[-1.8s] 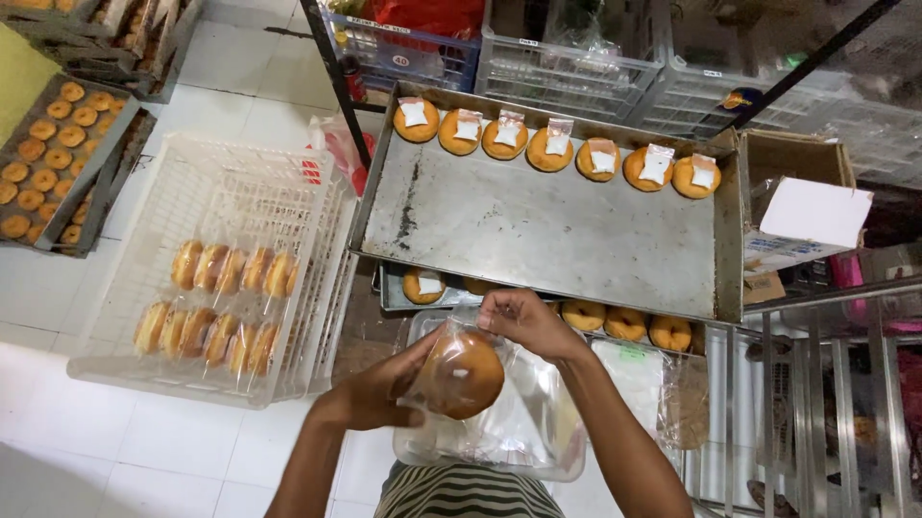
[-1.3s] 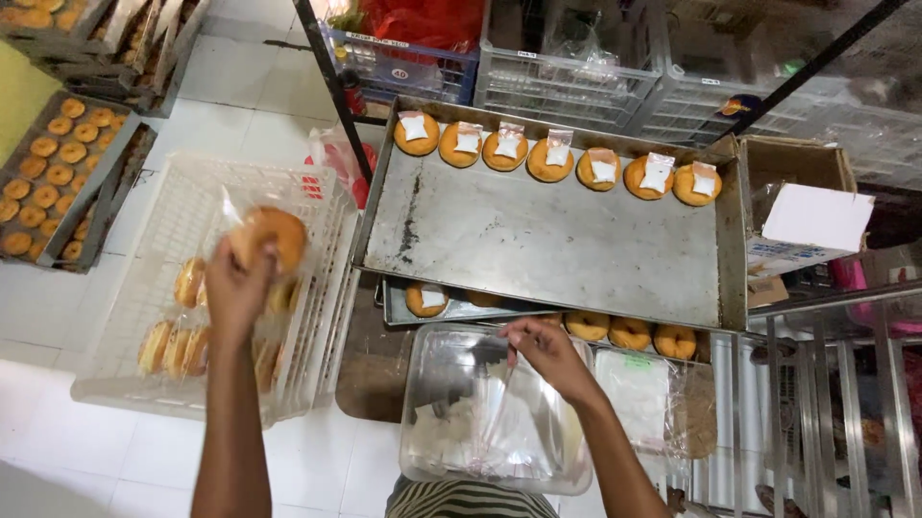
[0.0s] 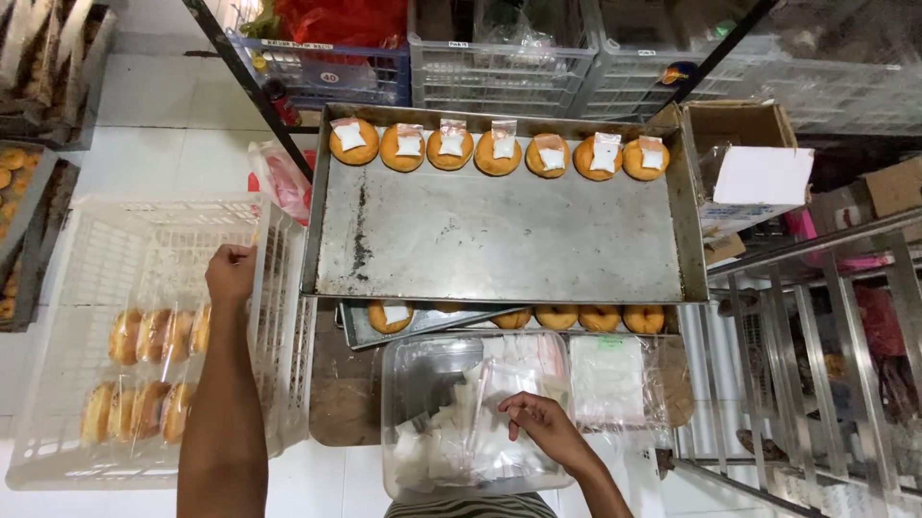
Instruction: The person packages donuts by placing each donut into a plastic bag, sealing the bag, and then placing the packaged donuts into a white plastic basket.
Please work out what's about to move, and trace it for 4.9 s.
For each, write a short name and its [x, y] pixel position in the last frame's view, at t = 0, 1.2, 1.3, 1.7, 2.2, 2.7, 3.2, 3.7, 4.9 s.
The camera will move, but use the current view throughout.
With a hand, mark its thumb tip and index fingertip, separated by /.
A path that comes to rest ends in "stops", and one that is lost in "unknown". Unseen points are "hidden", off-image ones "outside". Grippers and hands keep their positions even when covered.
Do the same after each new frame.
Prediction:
donut in clear plastic bag: [256, 239] [264, 250] [266, 250] [274, 249] stops
clear plastic bag: hidden hidden hidden hidden [464, 415] [532, 419] [519, 427] [492, 409] [496, 378]
left hand: [253, 248]/[248, 257] [258, 262]/[259, 263] [256, 258]/[256, 265] [402, 320]/[401, 308] [461, 397]/[455, 382] [487, 392]/[496, 384] [507, 423]/[516, 401] [465, 396]/[458, 392] [485, 379]/[499, 384]
right hand: [512, 412]/[500, 415] [526, 421]/[513, 424] [528, 423]/[516, 422] [581, 411]/[575, 422] [644, 499]/[643, 456] [567, 429]/[562, 416] [519, 405]/[519, 400] [528, 399]/[532, 400] [517, 371]/[517, 350]

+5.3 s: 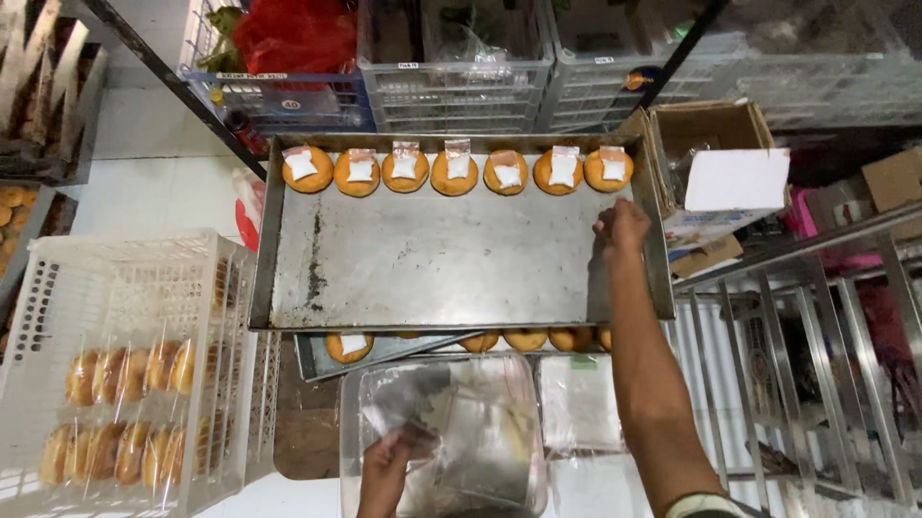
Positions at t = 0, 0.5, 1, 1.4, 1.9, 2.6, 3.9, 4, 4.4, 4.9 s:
donut with sugar packet: [608, 168] [596, 164] [589, 207] [500, 266] [483, 282] [475, 294] [420, 431] [421, 435] [409, 429] [469, 400]
clear plastic bag: [401, 422] [377, 439] [375, 437] [379, 424] [375, 442] [375, 436] [407, 442] [410, 441] [407, 431] [465, 403]
left hand: [408, 448]/[423, 442] [386, 452]/[397, 441] [387, 446]/[397, 436] [392, 442]/[411, 438] [391, 451]/[404, 445] [377, 452]/[376, 452] [409, 451]/[404, 424] [419, 452]/[415, 433] [438, 461]/[434, 438] [406, 465]/[415, 437]
right hand: [621, 199]/[618, 203] [612, 161]/[611, 178] [597, 206]/[601, 215] [510, 274]/[522, 279] [490, 273]/[490, 250] [486, 296]/[482, 267] [423, 446]/[416, 439] [420, 445]/[408, 434] [430, 444]/[415, 431] [482, 406]/[482, 394]

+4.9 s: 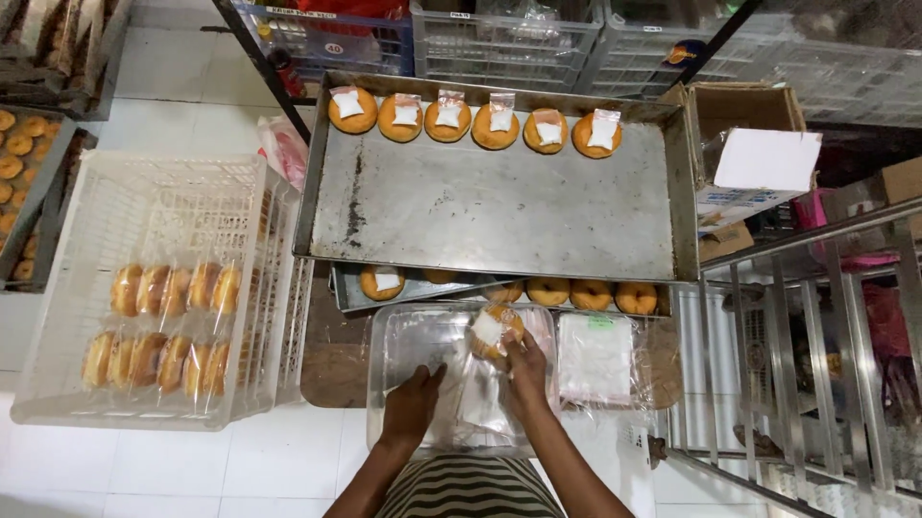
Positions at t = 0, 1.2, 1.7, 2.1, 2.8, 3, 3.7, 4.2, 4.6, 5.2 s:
donut with sugar packet: [496, 331] [451, 346] [447, 355] [453, 345] [460, 358] [467, 379] [455, 387] [437, 380] [434, 370] [448, 369]
clear plastic bag: [491, 335] [455, 346] [444, 346] [453, 338] [459, 344] [463, 368] [455, 374] [436, 368] [434, 361] [448, 362]
left hand: [430, 390]/[440, 365] [459, 359]/[454, 326] [421, 339]/[409, 307] [395, 341]/[423, 301] [399, 328]/[424, 289] [432, 346]/[455, 306] [402, 346]/[427, 316] [376, 341]/[399, 309] [373, 345]/[393, 317] [383, 390]/[395, 394]
right hand: [508, 337]/[506, 330] [499, 346]/[493, 306] [481, 335]/[473, 334] [508, 319]/[500, 318] [528, 308]/[526, 303] [461, 325]/[459, 307] [532, 266]/[527, 260] [457, 351]/[441, 324] [472, 330]/[455, 329] [495, 328]/[492, 341]

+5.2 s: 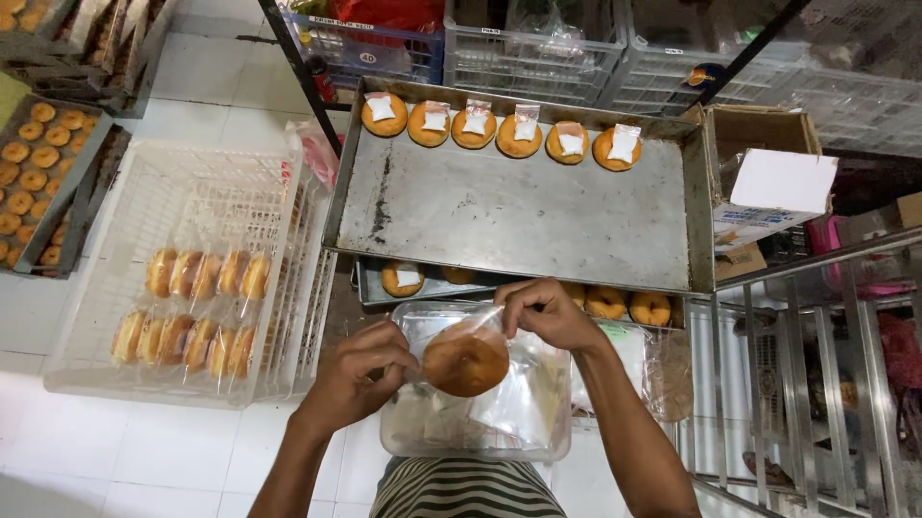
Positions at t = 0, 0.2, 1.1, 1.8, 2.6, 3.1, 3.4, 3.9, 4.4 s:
donut with sugar packet: [465, 360] [475, 352] [432, 351] [317, 266] [268, 203] stops
clear plastic bag: [465, 353] [472, 347] [436, 341] [315, 258] [268, 198] stops
clear plastic bag: hidden hidden hidden hidden hidden hidden hidden [430, 346] [450, 347]
left hand: [404, 372]/[416, 376] [423, 360]/[383, 372] [428, 372]/[434, 337] [333, 300]/[326, 246] [269, 206]/[254, 189] [377, 284]/[373, 273] [446, 405]/[447, 368] [426, 345]/[428, 335] [442, 328]/[447, 340]
right hand: [513, 323]/[510, 334] [501, 329]/[504, 341] [471, 301]/[467, 308] [475, 264]/[465, 269] [535, 344]/[521, 344] [529, 368]/[521, 365] [548, 376]/[538, 369] [588, 430]/[576, 417] [622, 402]/[611, 393]

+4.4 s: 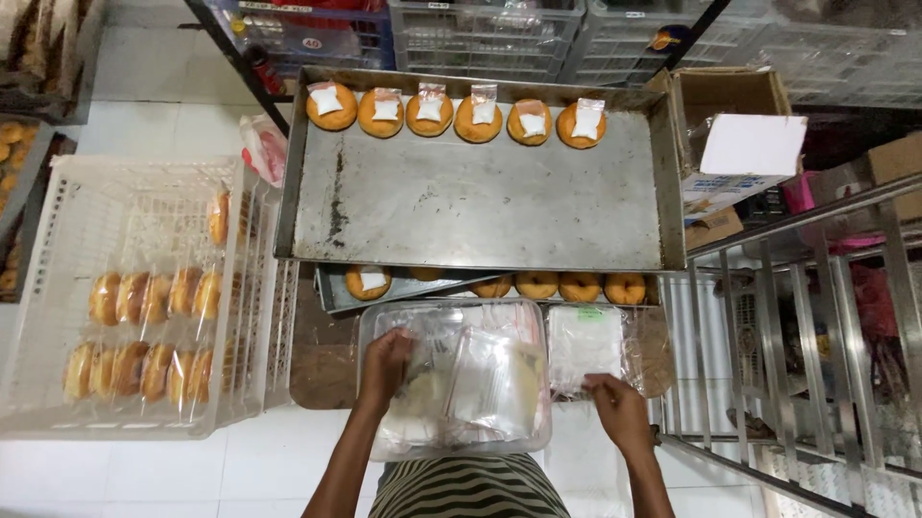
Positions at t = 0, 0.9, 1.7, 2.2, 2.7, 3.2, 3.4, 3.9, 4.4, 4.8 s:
donut with sugar packet: [581, 125] [581, 125] [560, 120] [581, 139] [515, 268] [426, 377] [431, 374] [431, 368] [439, 365] [442, 370]
clear plastic bag: [418, 354] [412, 351] [411, 374] [395, 363] [399, 341] [393, 355] [389, 354] [347, 353] [351, 353] [398, 350]
left hand: [408, 335]/[414, 347] [412, 374]/[416, 361] [396, 368]/[401, 366] [386, 360]/[392, 362] [396, 355]/[393, 331] [402, 358]/[394, 332] [399, 367]/[400, 341] [398, 361]/[402, 335] [403, 362]/[399, 340] [417, 368]/[416, 337]
right hand: [597, 390]/[587, 381] [599, 131]/[612, 123] [568, 109]/[583, 115] [591, 136]/[591, 132] [531, 272]/[529, 242] [439, 380]/[419, 347] [447, 376]/[433, 343] [443, 372]/[436, 345] [439, 375]/[447, 341] [442, 381]/[433, 351]

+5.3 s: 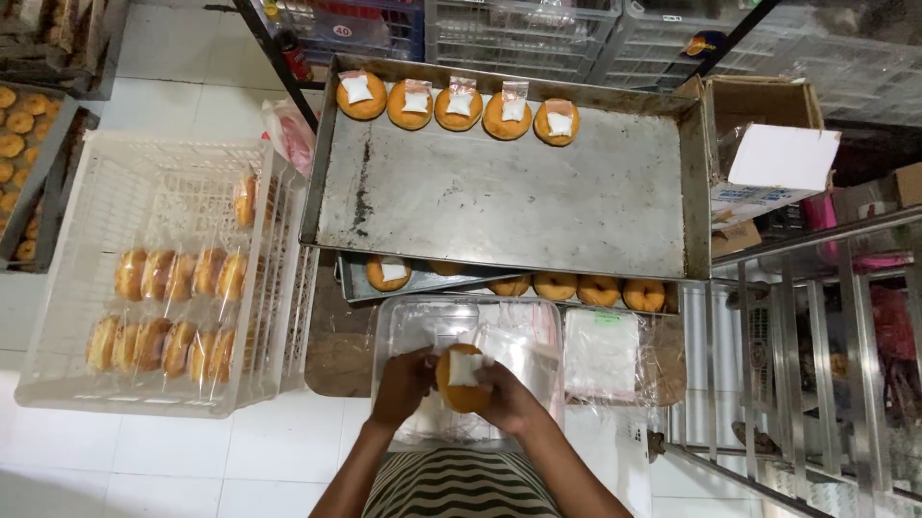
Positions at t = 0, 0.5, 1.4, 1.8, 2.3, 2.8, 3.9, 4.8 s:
donut with sugar packet: [464, 377] [462, 370] [468, 372] [471, 368] [468, 370] [460, 368] [476, 361] [470, 358]
clear plastic bag: [422, 353] [416, 349] [424, 339] [427, 341] [430, 341] [436, 352] [440, 346] [449, 351]
left hand: [434, 371]/[444, 369] [433, 357]/[437, 343] [443, 365]/[455, 329] [445, 367]/[453, 326] [448, 370]/[462, 333] [475, 361]/[453, 401] [442, 363]/[440, 325] [457, 368]/[459, 370]
right hand: [480, 381]/[459, 355] [474, 372]/[465, 348] [472, 371]/[460, 351] [464, 370]/[468, 346] [470, 370]/[468, 348] [465, 372]/[455, 352] [461, 364]/[460, 341] [465, 353]/[467, 345]

